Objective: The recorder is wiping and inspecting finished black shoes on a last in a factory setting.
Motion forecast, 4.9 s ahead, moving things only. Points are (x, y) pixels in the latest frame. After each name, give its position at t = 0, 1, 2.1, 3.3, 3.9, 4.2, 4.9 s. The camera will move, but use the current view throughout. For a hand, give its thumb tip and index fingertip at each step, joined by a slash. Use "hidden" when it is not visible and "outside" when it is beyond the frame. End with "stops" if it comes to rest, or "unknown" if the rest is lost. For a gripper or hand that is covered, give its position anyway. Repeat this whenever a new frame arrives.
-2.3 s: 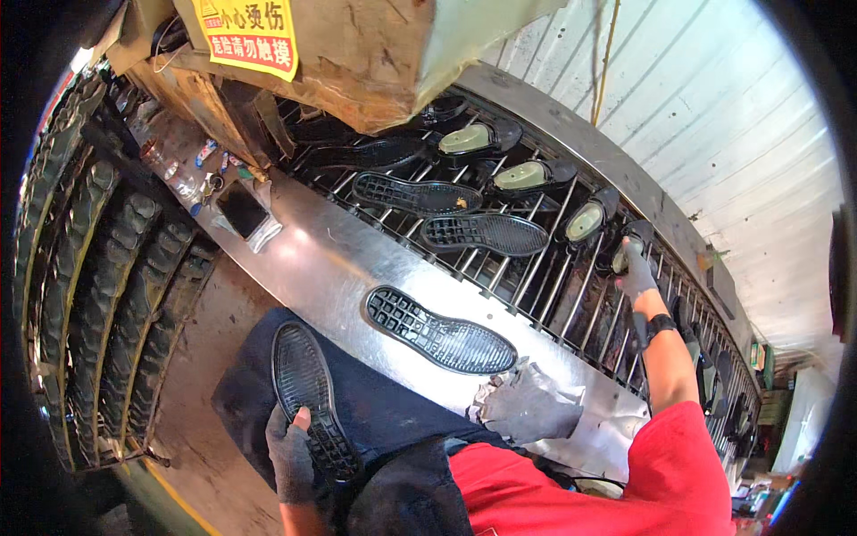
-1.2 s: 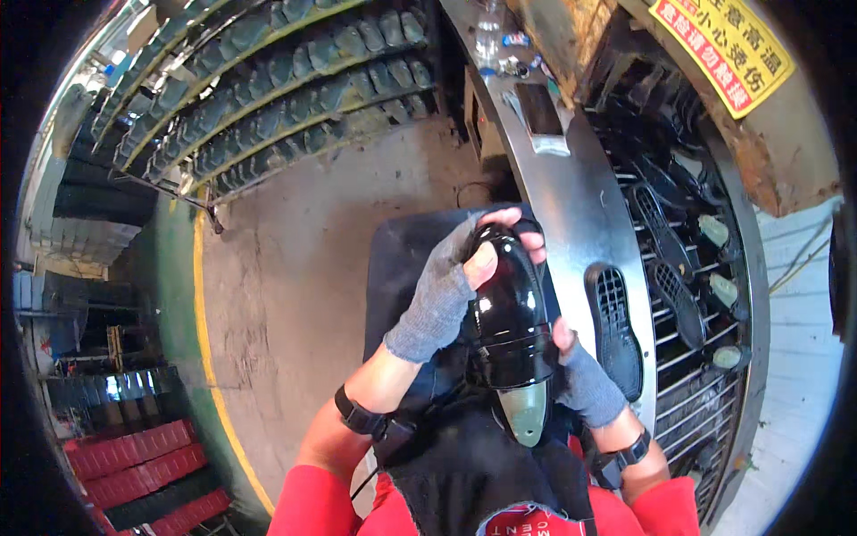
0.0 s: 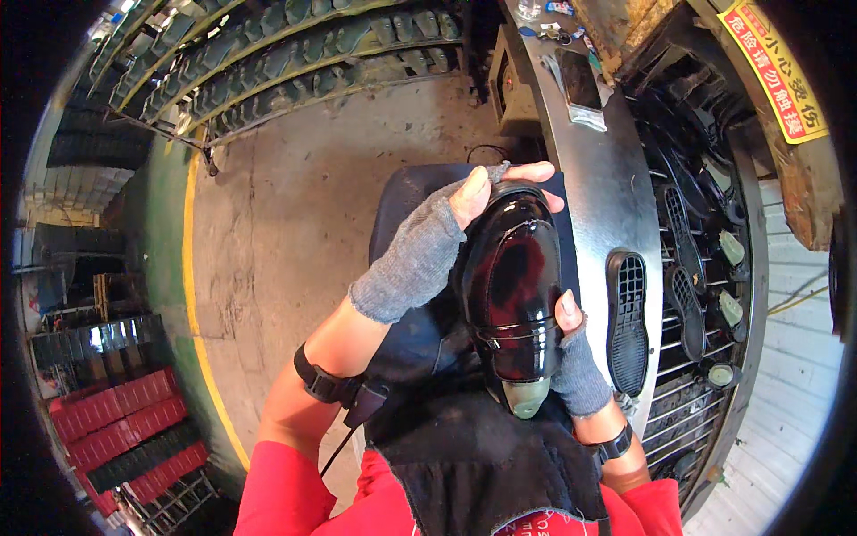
glossy black shoe on a green last: (516, 295) (432, 317) (554, 326) (586, 315) (481, 307) (482, 310) (512, 286)
black rubber sole: (465, 288) (440, 252) (506, 304) (521, 366) (526, 298) (527, 290) (516, 205)
left hand: (471, 159)/(540, 170) (420, 396)/(386, 201) (531, 348)/(518, 265) (509, 261)/(516, 240) (427, 228)/(497, 245) (421, 227)/(488, 238) (463, 262)/(488, 230)
right hand: (559, 285)/(510, 285) (557, 341)/(518, 320) (522, 374)/(544, 277) (649, 259)/(549, 275) (531, 321)/(542, 314) (527, 311)/(525, 302) (511, 310)/(553, 195)

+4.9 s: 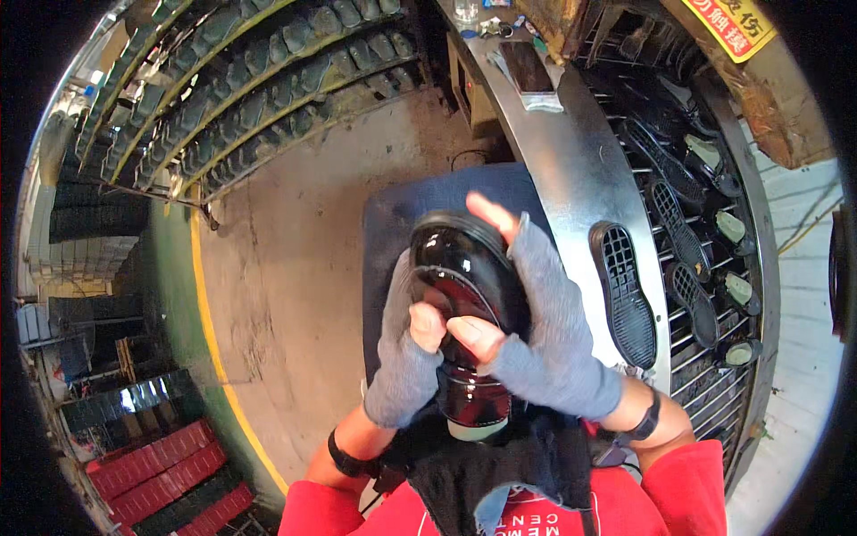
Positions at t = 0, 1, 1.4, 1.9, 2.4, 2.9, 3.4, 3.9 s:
glossy black shoe on a green last: (469, 308) (495, 290) (479, 347) (502, 344) (504, 339) (503, 311) (464, 278) (471, 295)
black rubber sole: (471, 224) (451, 258) (487, 298) (488, 292) (488, 287) (485, 279) (418, 276) (439, 334)
left hand: (413, 296)/(450, 254) (490, 309)/(484, 247) (507, 336)/(495, 320) (500, 289)/(489, 302) (497, 287)/(490, 300) (513, 302)/(500, 299) (378, 164)/(427, 155) (406, 181)/(434, 185)
right hand: (467, 332)/(490, 214) (515, 339)/(513, 327) (534, 284)/(536, 268) (521, 288)/(530, 280) (526, 289)/(515, 271) (557, 244)/(545, 227) (523, 336)/(503, 249) (506, 340)/(508, 268)

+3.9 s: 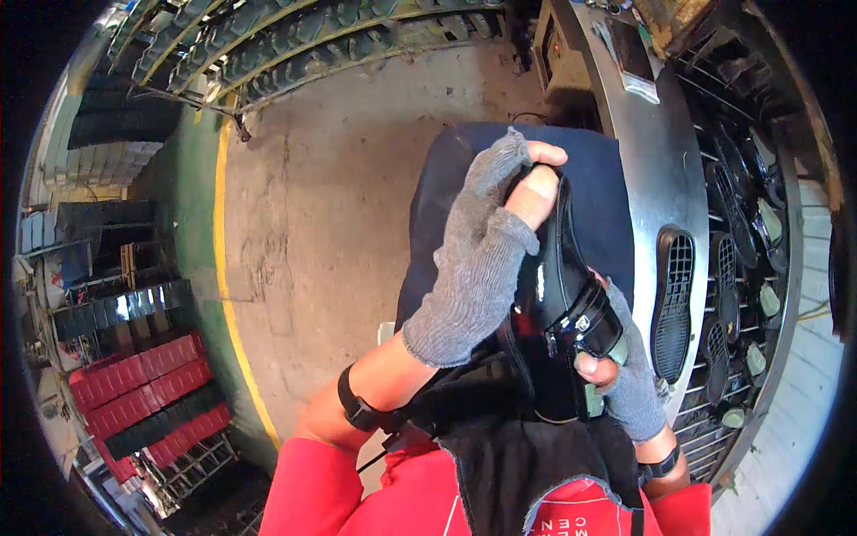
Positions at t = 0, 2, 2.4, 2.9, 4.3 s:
black rubber sole: (672, 304) (568, 272) (545, 331) (550, 280) (546, 307)
glossy black shoe on a green last: (734, 418) (726, 438) (609, 305) (641, 327) (599, 328)
left hand: (544, 155)/(561, 166) (543, 276)/(540, 251) (603, 217)/(602, 184) (588, 211)/(576, 172) (630, 281)/(653, 200)
right hand: (579, 357)/(586, 272) (726, 437)/(724, 433) (609, 389)/(635, 304) (674, 336)/(620, 311) (639, 311)/(580, 283)

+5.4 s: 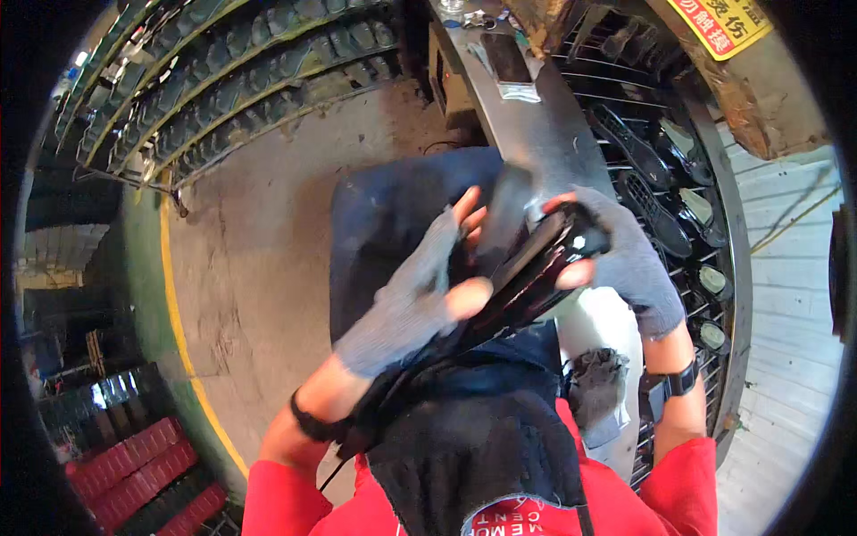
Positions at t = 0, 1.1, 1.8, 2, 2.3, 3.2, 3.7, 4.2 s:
black rubber sole: (489, 255) (462, 374) (464, 355) (463, 294) (516, 230) (442, 236) (443, 206) (453, 296)
glossy black shoe on a green last: (522, 288) (504, 359) (488, 346) (491, 268) (463, 198) (399, 275) (433, 268) (476, 277)
left hand: (476, 285)/(474, 199) (445, 295)/(462, 313) (436, 250)/(464, 279) (389, 205)/(430, 236) (393, 185)/(440, 194) (308, 248)/(376, 227) (397, 262)/(394, 224) (411, 125)/(444, 141)
right hand: (559, 286)/(549, 222) (490, 420)/(495, 306) (466, 404)/(478, 304) (544, 184)/(473, 219) (402, 436)/(418, 357) (435, 332)/(461, 234) (445, 288)/(458, 191) (507, 239)/(452, 258)

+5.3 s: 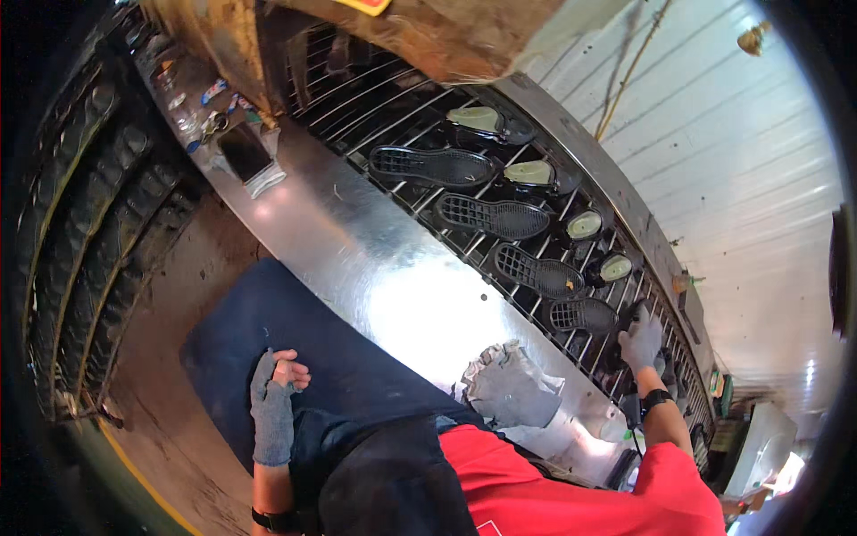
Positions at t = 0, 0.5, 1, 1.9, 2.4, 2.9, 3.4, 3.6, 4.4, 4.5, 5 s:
glossy black shoe on a green last: (612, 269) (612, 269) (612, 269) (613, 275) (613, 240) (270, 423) (342, 355) (300, 384) (258, 426) (258, 430) (230, 481)
black rubber sole: (583, 316) (489, 316) (286, 366) (290, 368) (287, 362) (287, 362) (269, 384) (232, 402) (271, 433) (250, 414) (236, 423)
left hand: (282, 360)/(294, 355) (342, 350)/(361, 339) (270, 380)/(304, 369) (282, 385)/(301, 376) (248, 365)/(237, 341) (208, 386)/(230, 322) (219, 315)/(238, 298) (163, 341)/(202, 302) (206, 412)/(211, 332) (253, 438)/(213, 347) (259, 508)/(184, 421)
right hand: (622, 334)/(634, 309) (543, 318)/(525, 294) (573, 292)/(581, 288) (622, 272)/(617, 277) (618, 265)/(611, 262) (324, 381)/(308, 386) (379, 309)/(335, 355) (334, 334)/(306, 377) (307, 374)/(296, 401) (305, 386)/(300, 409) (308, 445)/(301, 429)

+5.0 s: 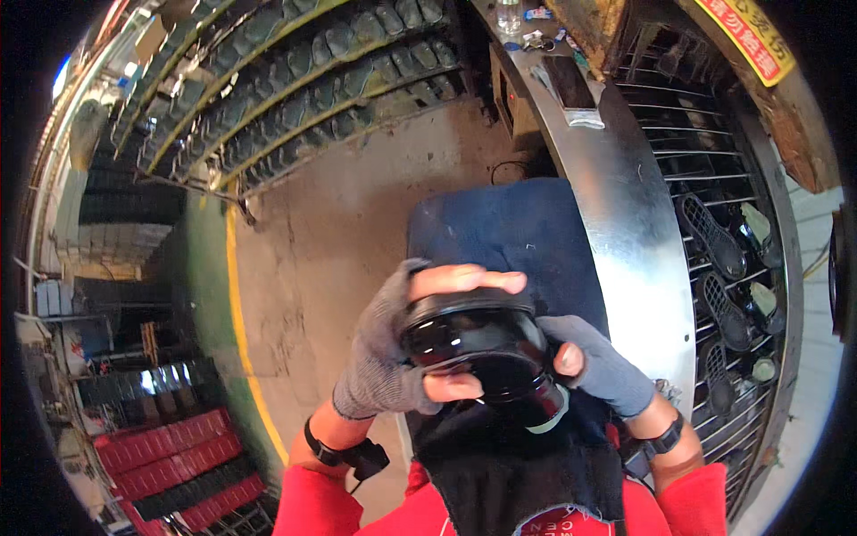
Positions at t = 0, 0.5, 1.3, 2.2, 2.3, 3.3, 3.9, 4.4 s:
glossy black shoe on a green last: (485, 355) (594, 318) (564, 321) (538, 327) (541, 314) (498, 310) (495, 296) (522, 273)
black rubber sole: (475, 300) (573, 274) (525, 307) (505, 335) (505, 323) (541, 287) (541, 272) (473, 264)
left hand: (479, 397)/(473, 265) (539, 342)/(546, 231) (536, 340)/(526, 271) (484, 248)/(520, 283) (483, 242)/(516, 278) (432, 248)/(504, 250) (432, 266)/(491, 251) (403, 219)/(468, 171)
right hand: (550, 365)/(517, 345) (626, 301)/(617, 249) (540, 367)/(555, 285) (508, 332)/(533, 296) (548, 292)/(538, 283) (538, 315)/(552, 313) (526, 325)/(543, 212) (555, 242)/(501, 238)

